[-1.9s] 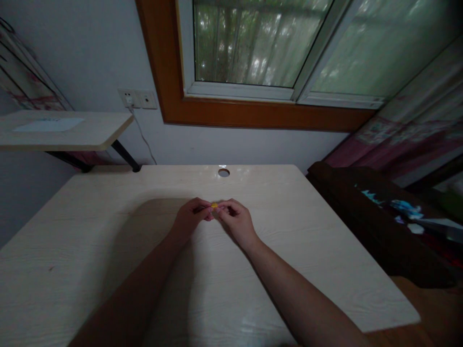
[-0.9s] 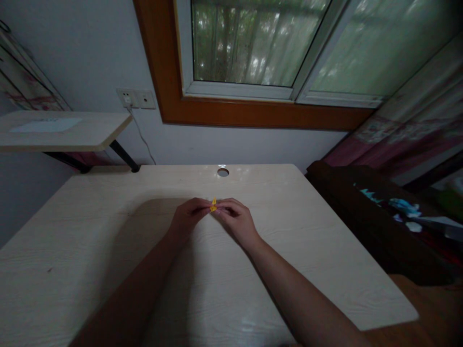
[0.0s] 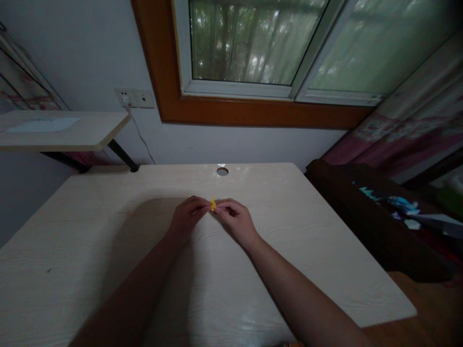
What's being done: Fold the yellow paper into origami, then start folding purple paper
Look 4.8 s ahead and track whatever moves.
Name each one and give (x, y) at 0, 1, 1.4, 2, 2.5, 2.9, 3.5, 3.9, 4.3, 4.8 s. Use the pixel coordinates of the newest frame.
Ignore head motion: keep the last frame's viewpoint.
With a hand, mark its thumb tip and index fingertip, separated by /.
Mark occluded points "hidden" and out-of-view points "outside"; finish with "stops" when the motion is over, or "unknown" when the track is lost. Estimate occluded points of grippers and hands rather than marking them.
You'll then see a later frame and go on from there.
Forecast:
right hand: (216, 210)/(214, 209) (215, 212)/(211, 208) (215, 213)/(210, 210) (216, 211)/(213, 210) (214, 212)/(215, 212) (215, 211)/(216, 209) (215, 211)/(213, 209) (219, 206)/(219, 205) (219, 207)/(221, 201) (218, 207)/(230, 198)

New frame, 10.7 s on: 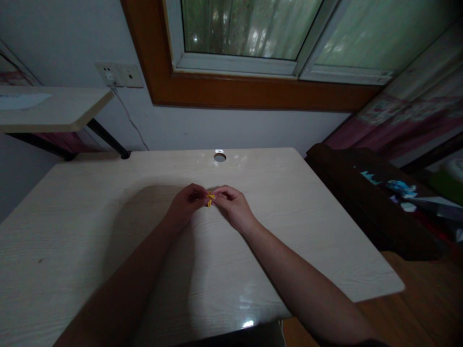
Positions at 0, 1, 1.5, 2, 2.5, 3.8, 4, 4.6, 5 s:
right hand: (212, 198)/(213, 195) (213, 197)/(212, 197) (211, 197)/(213, 191) (210, 198)/(214, 190) (211, 198)/(216, 192) (212, 195)/(212, 198) (220, 186)/(213, 194) (211, 197)/(211, 198) (214, 195)/(215, 199)

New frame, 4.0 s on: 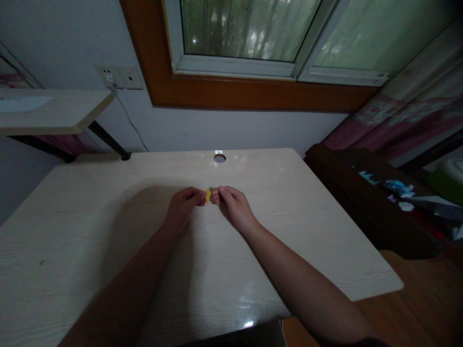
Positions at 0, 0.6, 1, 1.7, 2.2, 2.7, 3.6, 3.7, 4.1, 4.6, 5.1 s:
left hand: (206, 194)/(206, 198) (206, 194)/(206, 200) (212, 200)/(210, 203) (212, 204)/(211, 208) (209, 198)/(209, 205) (209, 198)/(207, 207) (211, 198)/(209, 204) stops
right hand: (220, 187)/(213, 195) (211, 197)/(211, 199) (214, 196)/(215, 199) (214, 195)/(215, 199) (215, 194)/(214, 198) (212, 199)/(214, 201) (214, 194)/(213, 198) (214, 194)/(214, 198) (218, 190)/(216, 194) (216, 193)/(217, 182) (219, 188)/(217, 188)

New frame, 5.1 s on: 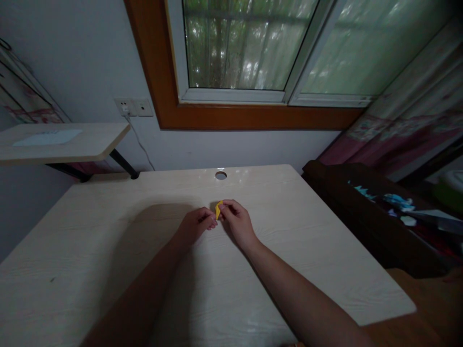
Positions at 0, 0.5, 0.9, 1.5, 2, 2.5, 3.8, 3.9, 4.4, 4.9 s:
left hand: (215, 218)/(215, 221) (216, 218)/(217, 214) (212, 216)/(215, 216) (211, 217)/(213, 216) (211, 217)/(212, 216) (211, 213)/(206, 210) (211, 212)/(210, 210) (211, 212)/(212, 210) (210, 214)/(212, 212) (210, 215)/(212, 216)

